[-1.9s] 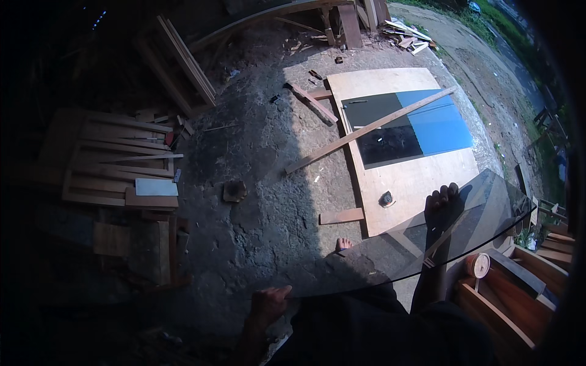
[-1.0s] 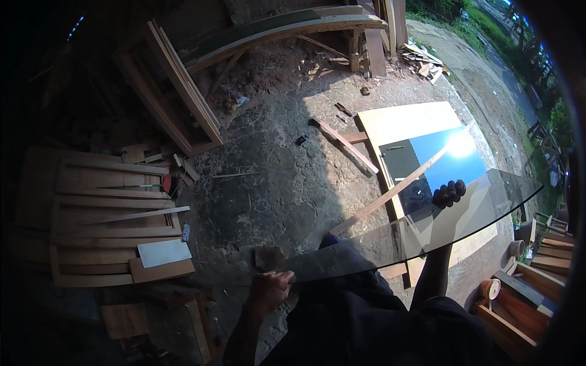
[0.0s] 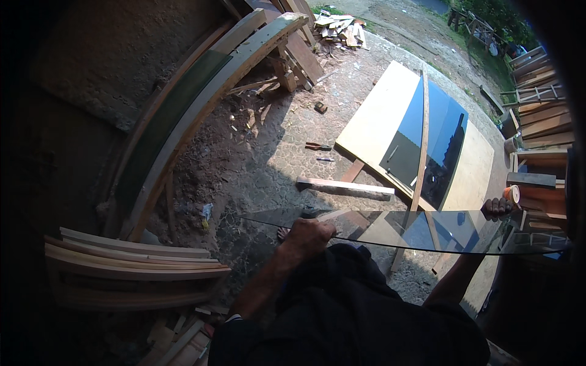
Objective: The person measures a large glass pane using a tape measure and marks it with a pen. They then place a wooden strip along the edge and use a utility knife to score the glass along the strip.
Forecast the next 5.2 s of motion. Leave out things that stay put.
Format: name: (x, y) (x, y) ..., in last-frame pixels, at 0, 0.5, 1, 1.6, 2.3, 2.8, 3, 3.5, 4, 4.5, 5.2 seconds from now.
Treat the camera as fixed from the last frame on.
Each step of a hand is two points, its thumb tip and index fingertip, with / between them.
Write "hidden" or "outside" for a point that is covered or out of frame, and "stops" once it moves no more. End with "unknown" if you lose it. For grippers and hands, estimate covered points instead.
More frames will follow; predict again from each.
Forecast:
long narrow tinted glass pane: (417, 231) (379, 176) (361, 106) (354, 89) (374, 93) (383, 99) (383, 104) (370, 124) (374, 118) (381, 103) (370, 101)
left hand: (329, 231)/(328, 234) (318, 145)/(315, 146) (322, 81)/(320, 80) (357, 60)/(357, 61) (382, 68)/(382, 69) (392, 78)/(393, 76) (392, 82)/(393, 81) (389, 93)/(390, 91) (384, 98)/(386, 95) (397, 78)/(398, 71) (379, 76)/(381, 78)
right hand: (510, 211)/(507, 210) (492, 247)/(491, 244) (458, 184)/(455, 176) (355, 186)/(360, 172) (350, 163)/(352, 158) (359, 150)/(360, 148) (360, 149)/(363, 146) (348, 161)/(352, 160) (338, 171)/(341, 181) (331, 184)/(337, 184) (334, 166)/(333, 165)

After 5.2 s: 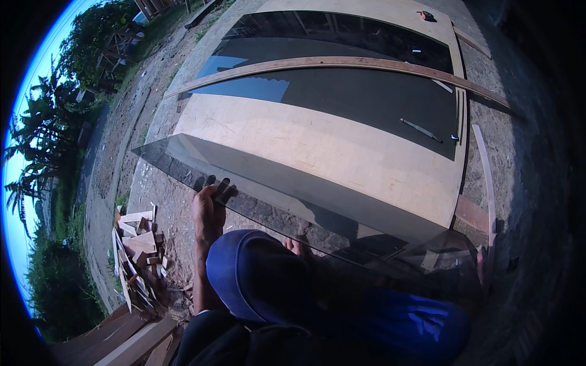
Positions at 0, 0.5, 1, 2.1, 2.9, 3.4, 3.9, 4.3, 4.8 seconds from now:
long narrow tinted glass pane: (307, 206) (300, 210) (305, 190) (335, 182) (339, 176) (339, 176) (344, 176) (343, 174) (347, 172)
left hand: (214, 187)/(216, 181) (225, 219)/(219, 208) (235, 213)/(247, 211) (227, 177)/(219, 181) (232, 168)/(222, 170) (232, 167)/(221, 169) (232, 169)/(219, 171) (231, 172)/(219, 174) (235, 167)/(221, 168)
right hand: (476, 258)/(469, 258) (464, 265)/(460, 267) (459, 249)/(460, 248) (442, 231)/(448, 229) (435, 246)/(435, 245) (433, 246)/(435, 241) (434, 245)/(438, 239) (435, 248)/(438, 243) (445, 249)/(444, 243)

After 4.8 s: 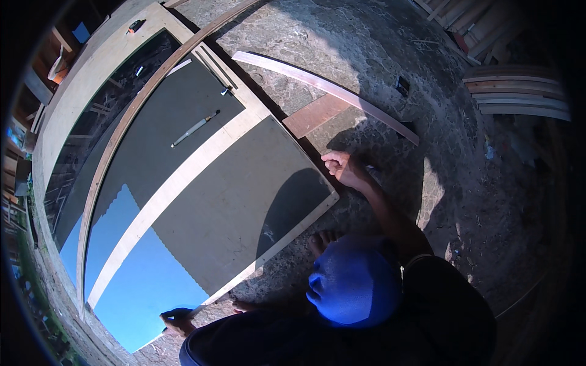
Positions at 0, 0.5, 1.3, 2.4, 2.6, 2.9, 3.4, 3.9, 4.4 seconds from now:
long narrow tinted glass pane: (200, 224) (177, 265) stops
purple and white marker pen: (371, 167) (371, 167) (330, 116) (302, 262) (295, 270) (402, 324) (487, 130) (482, 46) outside
left hand: (157, 313)/(156, 322) (147, 307)/(142, 317) (173, 291)/(158, 289) (170, 315)/(175, 307) (178, 316)/(173, 303) outside/(236, 362) (355, 363)/outside (388, 179)/(382, 193) outside
right hand: (331, 162)/(326, 159) (370, 152)/(367, 148) (334, 125)/(332, 118) (298, 250)/(303, 237) (296, 262)/(303, 251) (401, 320)/(403, 311) (516, 223)/(512, 229) (475, 55)/(476, 66) outside

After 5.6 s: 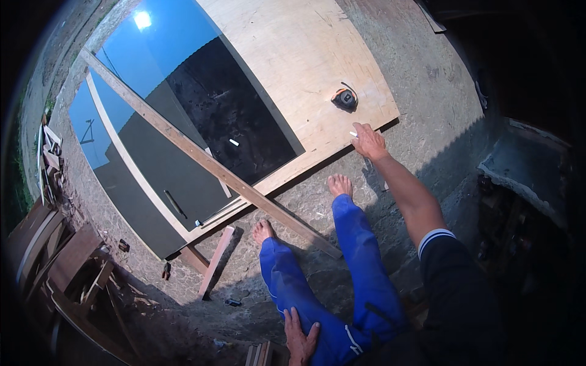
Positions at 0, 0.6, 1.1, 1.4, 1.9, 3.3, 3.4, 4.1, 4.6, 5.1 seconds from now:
purple and white marker pen: (354, 135) (341, 126) (287, 330) hidden hidden (153, 242) (151, 235) (139, 186) (139, 187) (195, 246)
orange and black tape measure: (345, 100) (337, 130) (268, 342) outside outside (146, 246) (145, 239) (136, 190) (137, 191) (188, 250)
left hand: (318, 325)/(293, 311) (344, 315)/(320, 310) (267, 341)/(268, 320) outside/(219, 361) outside (138, 217)/(133, 203) (139, 215)/(134, 201) unknown
right hand: (354, 141)/(357, 125) (340, 142)/(343, 121) (286, 340)/(267, 321) outside outside (145, 247)/(154, 236) (143, 240)/(152, 229) (131, 191)/(141, 180) (132, 193)/(141, 180) (187, 248)/(197, 238)

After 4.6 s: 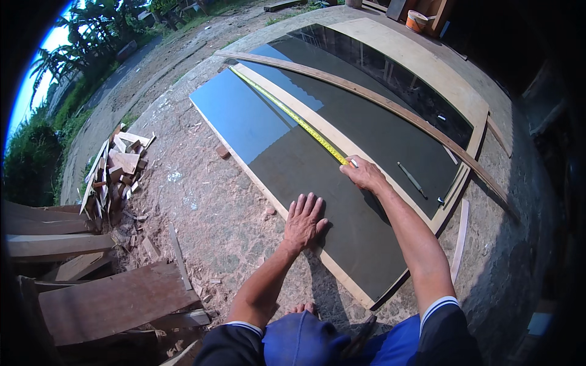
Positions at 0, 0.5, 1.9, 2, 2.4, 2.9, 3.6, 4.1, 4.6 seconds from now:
purple and white marker pen: (353, 164) (438, 242) (452, 250) (466, 246) (438, 246) (433, 247) stops
orange and black tape measure: (352, 167) (435, 244) (438, 263) (439, 263) hidden hidden hidden hidden hidden
right hand: (343, 170)/(349, 161) (427, 251)/(434, 233) (442, 253)/(447, 241) (460, 240)/(456, 235) (443, 237)/(433, 241) (429, 243)/(428, 242) stops

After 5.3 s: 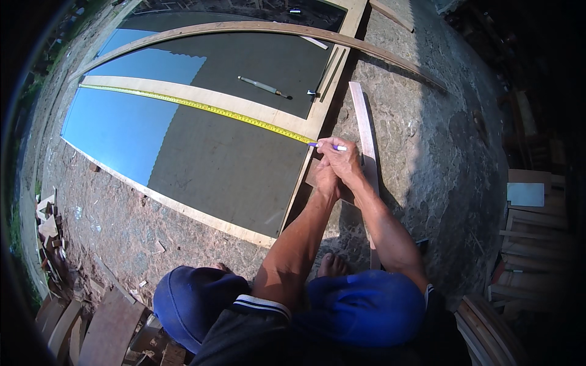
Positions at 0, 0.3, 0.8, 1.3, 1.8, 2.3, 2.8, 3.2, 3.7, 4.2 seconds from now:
purple and white marker pen: (327, 146) (349, 142) (336, 150) (302, 193) (307, 209) (314, 210) (327, 219) (303, 253) (296, 245) (294, 243)
orange and black tape measure: hidden (344, 156) (342, 167) (312, 211) (318, 229) (322, 230) (314, 238) (316, 237) stops
left hand: (337, 154)/(339, 148) (335, 149)/(340, 151) (334, 162)/(331, 169) (210, 185)/(216, 187) (198, 193)/(210, 193) (284, 220)/(299, 224) (302, 227)/(321, 231) (305, 235)/(313, 236) (302, 238)/(310, 239) (300, 237)/(308, 238)
right hand: (323, 143)/(320, 142) (342, 155)/(340, 139) (344, 182)/(337, 155) (314, 225)/(305, 200) (320, 243)/(312, 217) (322, 245)/(314, 215) (309, 250)/(317, 211) (290, 259)/(291, 239) (288, 245)/(290, 237) (288, 243)/(289, 237)

